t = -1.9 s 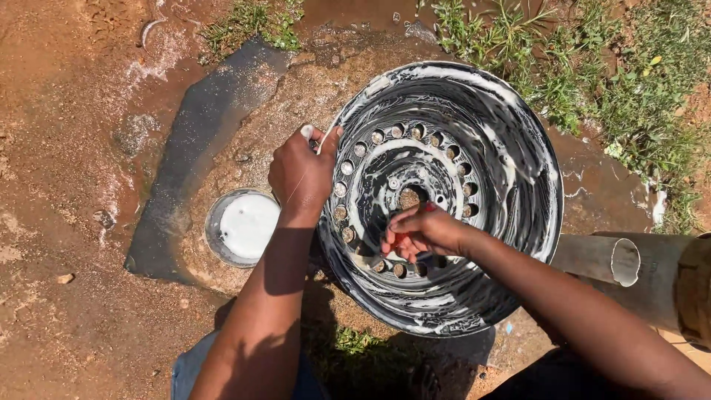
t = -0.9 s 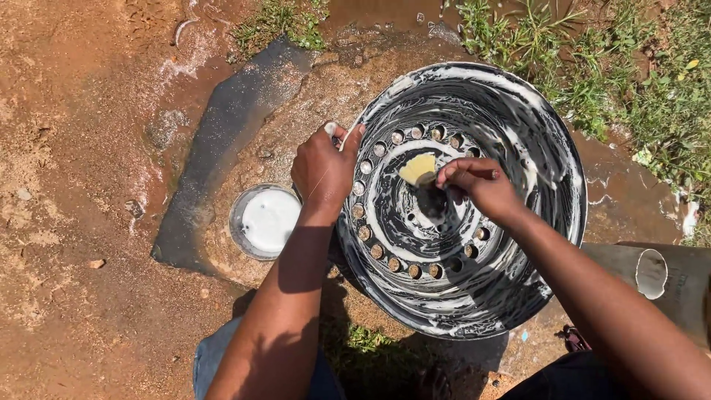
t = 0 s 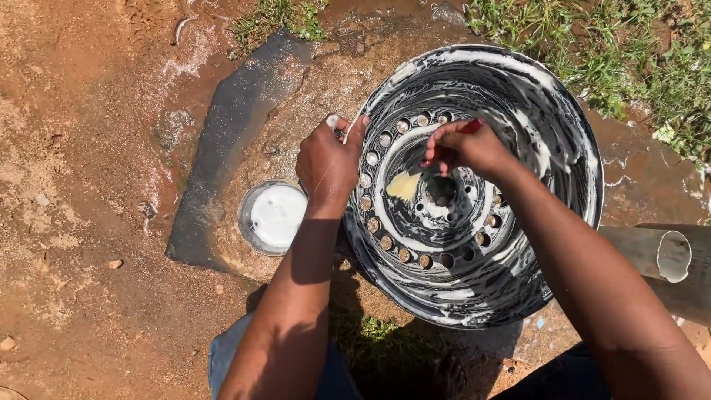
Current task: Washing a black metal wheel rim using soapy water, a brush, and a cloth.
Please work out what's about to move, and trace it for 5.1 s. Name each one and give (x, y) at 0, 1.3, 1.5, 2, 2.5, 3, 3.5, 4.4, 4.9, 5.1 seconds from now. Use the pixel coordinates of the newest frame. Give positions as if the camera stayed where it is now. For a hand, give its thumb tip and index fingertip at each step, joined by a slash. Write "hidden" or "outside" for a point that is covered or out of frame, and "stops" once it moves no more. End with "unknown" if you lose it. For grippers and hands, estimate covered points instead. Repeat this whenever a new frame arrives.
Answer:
black metal wheel rim: (472, 187) (470, 198) (468, 195) (468, 196) (460, 188) (467, 191) (451, 179) (470, 193) (476, 191) (475, 182)
red-handled paintbrush: (431, 161) (501, 163) (515, 195) (480, 151) (405, 254) (376, 229) (359, 120) (250, 198) stops
small dark soapy cloth: hidden hidden hidden hidden hidden hidden hidden (399, 136) (446, 129) (374, 163)
left hand: (366, 123)/(350, 142) (367, 123)/(347, 142) (368, 122)/(348, 139) (369, 128)/(350, 145) (365, 122)/(344, 139) (359, 123)/(337, 142) (329, 122)/(323, 117) (360, 136)/(340, 123) (356, 137)/(333, 134) (357, 138)/(339, 133)
right hand: (437, 143)/(434, 152) (491, 171)/(487, 179) (501, 178)/(498, 189) (464, 169)/(463, 172) (422, 244)/(423, 256) (382, 210)/(382, 216) (320, 124)/(310, 138) (383, 170)/(393, 136) (421, 142)/(423, 135) (364, 190)/(368, 167)

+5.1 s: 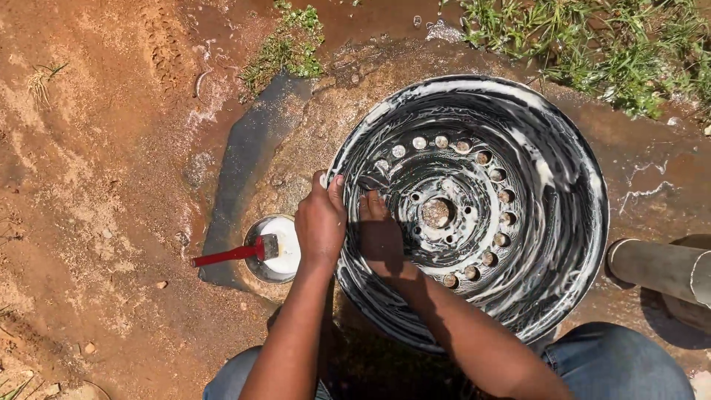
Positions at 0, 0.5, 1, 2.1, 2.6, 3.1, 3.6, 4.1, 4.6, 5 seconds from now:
black metal wheel rim: (467, 214) (451, 214) (450, 201) (428, 215) (411, 224) (415, 224) (426, 226) (439, 224) (445, 227) (446, 223)
small dark soapy cloth: (370, 193) (390, 155) (372, 160) (396, 291) (454, 201) (451, 188) (467, 184) (404, 193) (436, 175) (395, 191)
left hand: (334, 183)/(320, 177) (323, 183)/(309, 180) (322, 185)/(306, 184) (317, 187)/(304, 186) (309, 192)/(297, 191) (310, 194)/(297, 194) (315, 191)/(301, 189) (322, 185)/(311, 184) (325, 184)/(311, 182) (328, 185)/(315, 183)
right hand: (362, 222)/(365, 198) (391, 164)/(399, 144) (378, 179)/(384, 168) (419, 289)/(420, 293) (460, 218)/(466, 212) (463, 201)/(449, 195) (479, 197)/(460, 182) (416, 222)/(398, 204) (428, 189)/(421, 177) (409, 201)/(405, 196)

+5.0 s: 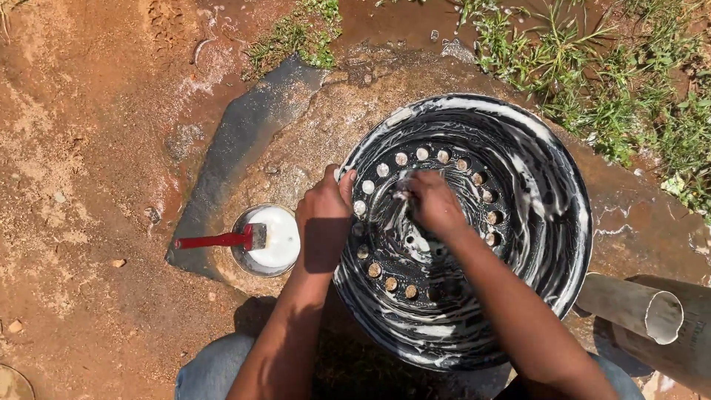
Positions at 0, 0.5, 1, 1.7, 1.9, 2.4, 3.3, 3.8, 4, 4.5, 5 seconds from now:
black metal wheel rim: (461, 231) (454, 228) (459, 220) (449, 218) (446, 215) (444, 232) (429, 221) (426, 222) (424, 227) (432, 224) (436, 232)
small dark soapy cloth: (405, 191) (397, 235) (398, 239) (414, 250) (425, 254) (459, 234) (421, 228) (404, 276) (417, 278) (415, 239) (414, 242)
left hand: (348, 177)/(332, 173) (344, 173)/(330, 171) (340, 174)/(322, 171) (334, 176)/(317, 174) (335, 175)/(317, 172) (333, 179)/(318, 178) (336, 179)/(321, 183) (337, 179)/(323, 185) (338, 178)/(324, 182) stops
right hand: (418, 203)/(415, 198) (415, 244)/(405, 219) (412, 240)/(403, 232) (438, 247)/(414, 251) (450, 256)/(424, 253) (461, 241)/(455, 225) (442, 234)/(423, 236) (423, 284)/(414, 261) (435, 274)/(423, 256) (421, 220)/(427, 217) (421, 242)/(412, 223)

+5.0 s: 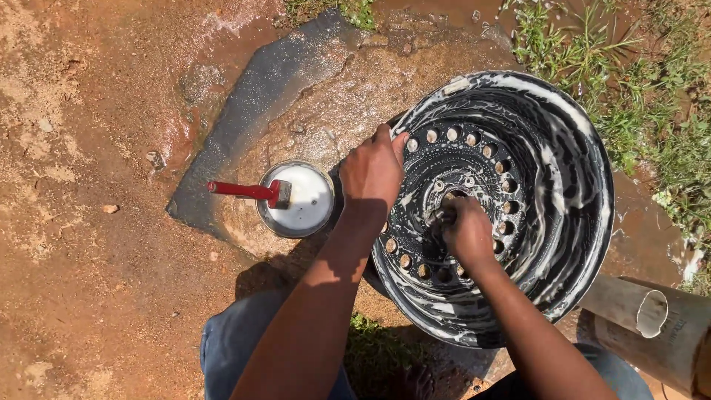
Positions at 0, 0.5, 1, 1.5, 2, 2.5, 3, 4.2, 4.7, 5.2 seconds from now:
black metal wheel rim: (490, 209) (489, 200) (490, 202) (499, 208) (507, 212) (505, 218) (504, 218) (494, 217) (498, 217) (508, 206)
small dark soapy cloth: (443, 217) (443, 203) (454, 203) (470, 173) (426, 185) (507, 178) (412, 167) (515, 188) (439, 137) (458, 117)
left hand: (403, 132)/(384, 133) (401, 126)/(382, 128) (404, 126)/(383, 126) (409, 127)/(389, 122) (415, 129)/(394, 122) (416, 125)/(396, 117) (416, 124)/(395, 119) (423, 119)/(402, 112) (420, 119)/(399, 113) (419, 118)/(395, 110)
right hand: (450, 218)/(445, 199) (451, 211)/(448, 197) (469, 208)/(472, 198) (474, 180)/(476, 167) (445, 209)/(445, 193) (502, 189)/(505, 179) (418, 190)/(412, 173) (495, 208)/(498, 197) (418, 169)/(432, 136) (455, 151)/(461, 127)

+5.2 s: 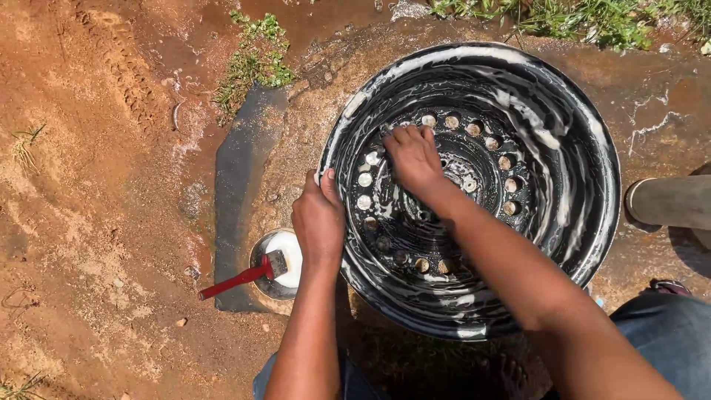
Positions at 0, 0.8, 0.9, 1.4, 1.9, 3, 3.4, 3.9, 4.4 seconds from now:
black metal wheel rim: (470, 191) (465, 192) (462, 197) (458, 190) (452, 201) (472, 196) (476, 196) (470, 204) (478, 196)
small dark soapy cloth: (389, 136) (437, 276) (458, 276) (521, 204) (502, 171) (378, 143) (407, 124) (380, 164) (405, 117)
right hand: (408, 163)/(398, 141) (460, 275)/(448, 282) (471, 277)/(460, 278) (528, 226)/(522, 218) (515, 180)/(509, 172) (376, 146)/(385, 128) (400, 134)/(417, 113) (391, 161)/(401, 138) (392, 130)/(394, 133)

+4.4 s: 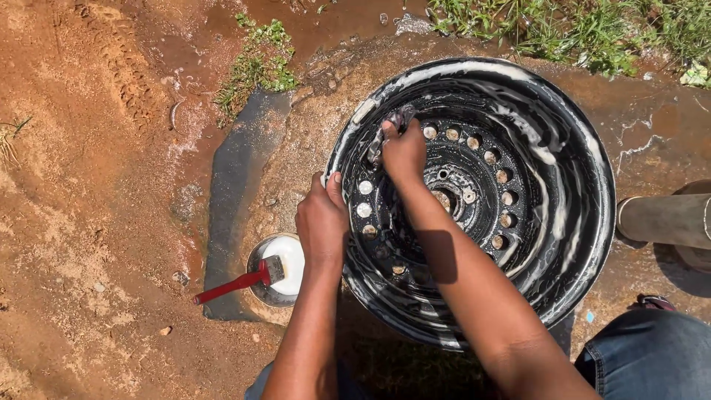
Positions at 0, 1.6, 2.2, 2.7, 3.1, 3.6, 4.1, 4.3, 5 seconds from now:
black metal wheel rim: (470, 203) (436, 206) (414, 209) (404, 218) (389, 224) (392, 218) (389, 214) (393, 216) (422, 217)
small dark soapy cloth: (398, 122) (475, 285) (479, 159) (473, 168) (482, 173) (469, 158) (463, 145) (486, 170) (492, 132)
left hand: (335, 177)/(322, 179) (325, 190)/(316, 192) (319, 195)/(307, 198) (311, 197)/(305, 205) (305, 200)/(300, 206) (306, 196)/(303, 205) (305, 195)/(301, 203) (307, 194)/(301, 202) (315, 193)/(309, 199)
right hand: (385, 134)/(386, 137) (510, 305)/(465, 295) (506, 165)/(477, 171) (481, 178)/(478, 164) (504, 188)/(496, 183) (489, 179)/(474, 169) (482, 170)/(470, 162) (497, 187)/(492, 178) (476, 137)/(482, 133)

